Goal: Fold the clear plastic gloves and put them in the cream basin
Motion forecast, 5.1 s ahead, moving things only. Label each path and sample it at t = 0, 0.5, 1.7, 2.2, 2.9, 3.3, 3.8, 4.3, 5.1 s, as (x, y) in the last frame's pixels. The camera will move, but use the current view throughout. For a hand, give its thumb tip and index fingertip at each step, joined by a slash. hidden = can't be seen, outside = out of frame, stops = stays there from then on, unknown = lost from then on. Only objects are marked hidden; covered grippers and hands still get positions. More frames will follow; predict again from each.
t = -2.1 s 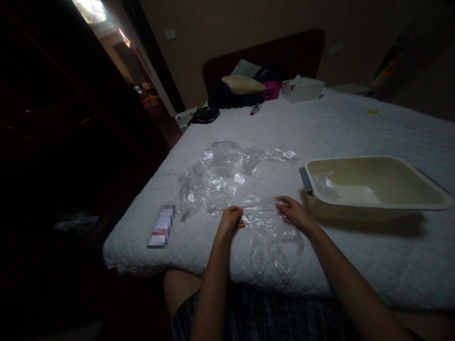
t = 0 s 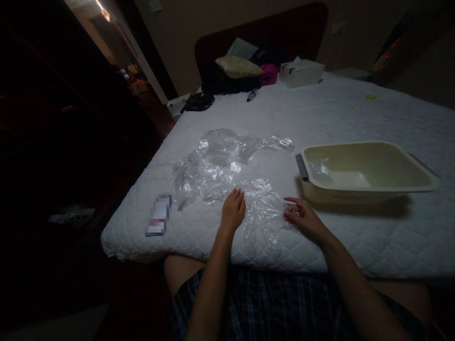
clear plastic glove: (264, 214) (270, 218) (272, 217) (267, 207) (272, 221) (268, 221) (266, 219) (268, 219) (270, 223)
left hand: (243, 201)/(246, 193) (244, 202)/(247, 195) (248, 205)/(249, 195) (295, 225)/(287, 219) (257, 212)/(259, 207) (236, 202)/(237, 203) (241, 196)/(240, 199) (241, 198)/(241, 198) (243, 202)/(242, 200)
right hand: (286, 212)/(284, 201) (297, 216)/(296, 216) (300, 211)/(304, 214) (304, 211)/(306, 217) (284, 204)/(280, 210) (286, 198)/(283, 199) (277, 191)/(277, 192) (279, 195)/(277, 192) (280, 196)/(280, 195)

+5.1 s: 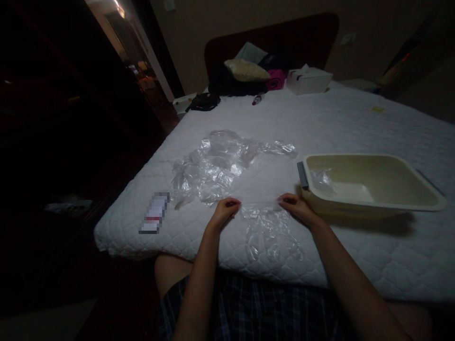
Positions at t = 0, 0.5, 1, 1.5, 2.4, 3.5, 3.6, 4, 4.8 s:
left hand: (241, 206)/(240, 204) (241, 205)/(240, 203) (240, 204)/(240, 203) (242, 208)/(239, 202) (245, 215)/(242, 214) (244, 215)/(240, 214) (243, 214)/(240, 213) (241, 215)/(240, 213) (235, 221)/(243, 220)
right hand: (279, 203)/(279, 202) (281, 205)/(279, 200) (282, 200)/(281, 201) (278, 203)/(279, 201) (282, 213)/(286, 216) (278, 210)/(280, 210) (278, 210)/(281, 211) (279, 211)/(279, 209) (287, 205)/(282, 207)

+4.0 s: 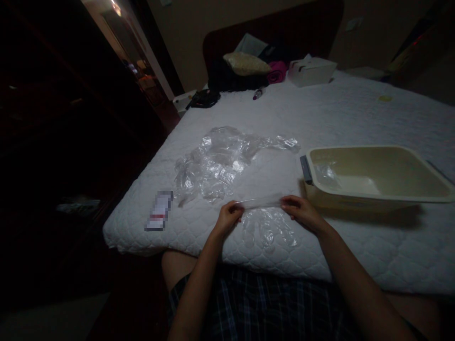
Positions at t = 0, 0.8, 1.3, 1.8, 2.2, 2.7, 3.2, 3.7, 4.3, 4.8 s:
clear plastic glove: (267, 221) (267, 226) (261, 228) (265, 230) (268, 226) (266, 223) (260, 214) (260, 210) stops
left hand: (244, 211)/(242, 209) (238, 217)/(246, 216) (243, 214)/(246, 215) (252, 224)/(256, 223) (248, 220)/(253, 220) (238, 213)/(237, 211) (240, 211)/(239, 205) (240, 211)/(239, 202) (240, 210)/(238, 202) (240, 209)/(238, 207)
right hand: (282, 207)/(282, 204) (290, 201)/(285, 202) (267, 216)/(269, 218) (268, 218)/(267, 217) (277, 211)/(275, 212) (291, 211)/(294, 210) (279, 205)/(280, 202) (280, 200)/(279, 201) (274, 203)/(278, 205) (276, 204)/(279, 204)

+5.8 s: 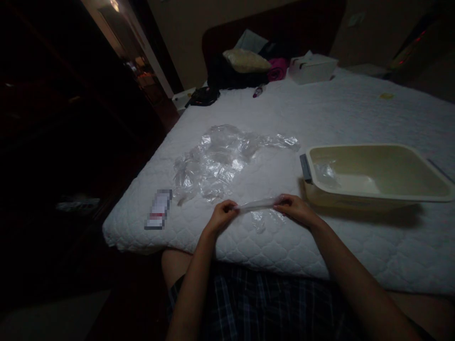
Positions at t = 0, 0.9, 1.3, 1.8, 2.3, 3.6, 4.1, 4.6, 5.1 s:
clear plastic glove: (258, 208) (256, 217) (256, 216) (257, 217) (258, 215) (257, 218) (253, 216) (255, 220) (255, 221)
left hand: (239, 211)/(237, 207) (234, 215)/(238, 214) (235, 216)/(239, 212) (241, 221)/(244, 214) (253, 232)/(257, 218) (249, 236)/(247, 216) (247, 235)/(244, 216) (253, 256)/(254, 239) (244, 245)/(250, 237)
right hand: (274, 207)/(276, 207) (276, 205)/(274, 208) (274, 211)/(273, 210) (273, 211)/(271, 212) (268, 227)/(263, 209) (270, 235)/(265, 211) (266, 221)/(263, 216) (261, 203)/(260, 203) (261, 204)/(256, 202)

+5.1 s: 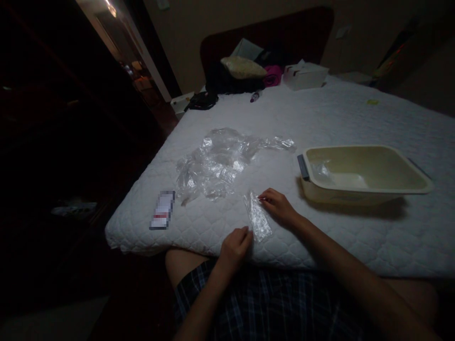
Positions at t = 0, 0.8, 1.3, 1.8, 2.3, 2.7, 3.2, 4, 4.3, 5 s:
clear plastic glove: (258, 218) (255, 216) (255, 217) (256, 217) (253, 203) stops
left hand: (248, 240)/(253, 233) (247, 219)/(251, 214) (247, 220)/(251, 214) (248, 219)/(250, 215) (248, 210)/(248, 215) (248, 207)/(246, 213) (245, 208)/(245, 214) (244, 214)/(248, 208) (245, 211)/(247, 205) (245, 212)/(247, 211)
right hand: (263, 201)/(258, 200) (269, 221)/(258, 212) (268, 221)/(258, 211) (267, 218)/(260, 214) (264, 209)/(262, 207) (263, 208)/(257, 200) (259, 207)/(255, 203) (259, 207)/(254, 202) (260, 206)/(254, 201) (257, 215)/(256, 198)

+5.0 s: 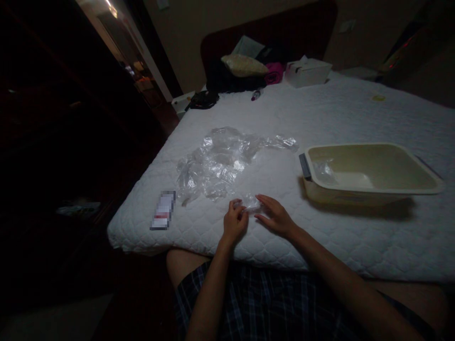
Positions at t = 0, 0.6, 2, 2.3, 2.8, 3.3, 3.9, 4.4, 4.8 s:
clear plastic glove: (250, 205) (255, 209) (253, 211) (254, 211) (254, 209) (273, 189) (328, 163) (321, 170) (320, 173)
left hand: (245, 212)/(247, 211) (244, 210)/(236, 197) (248, 207)/(248, 207) (250, 208)/(248, 208) (249, 206)/(247, 208) (243, 203)/(244, 207) stops
right hand: (257, 216)/(256, 198) (260, 201)/(258, 200) (257, 205)/(258, 207) (257, 204)/(258, 207) (254, 209)/(255, 207) (274, 193)/(279, 193) (329, 167)/(327, 162) (322, 173)/(324, 161) (320, 173)/(320, 173)

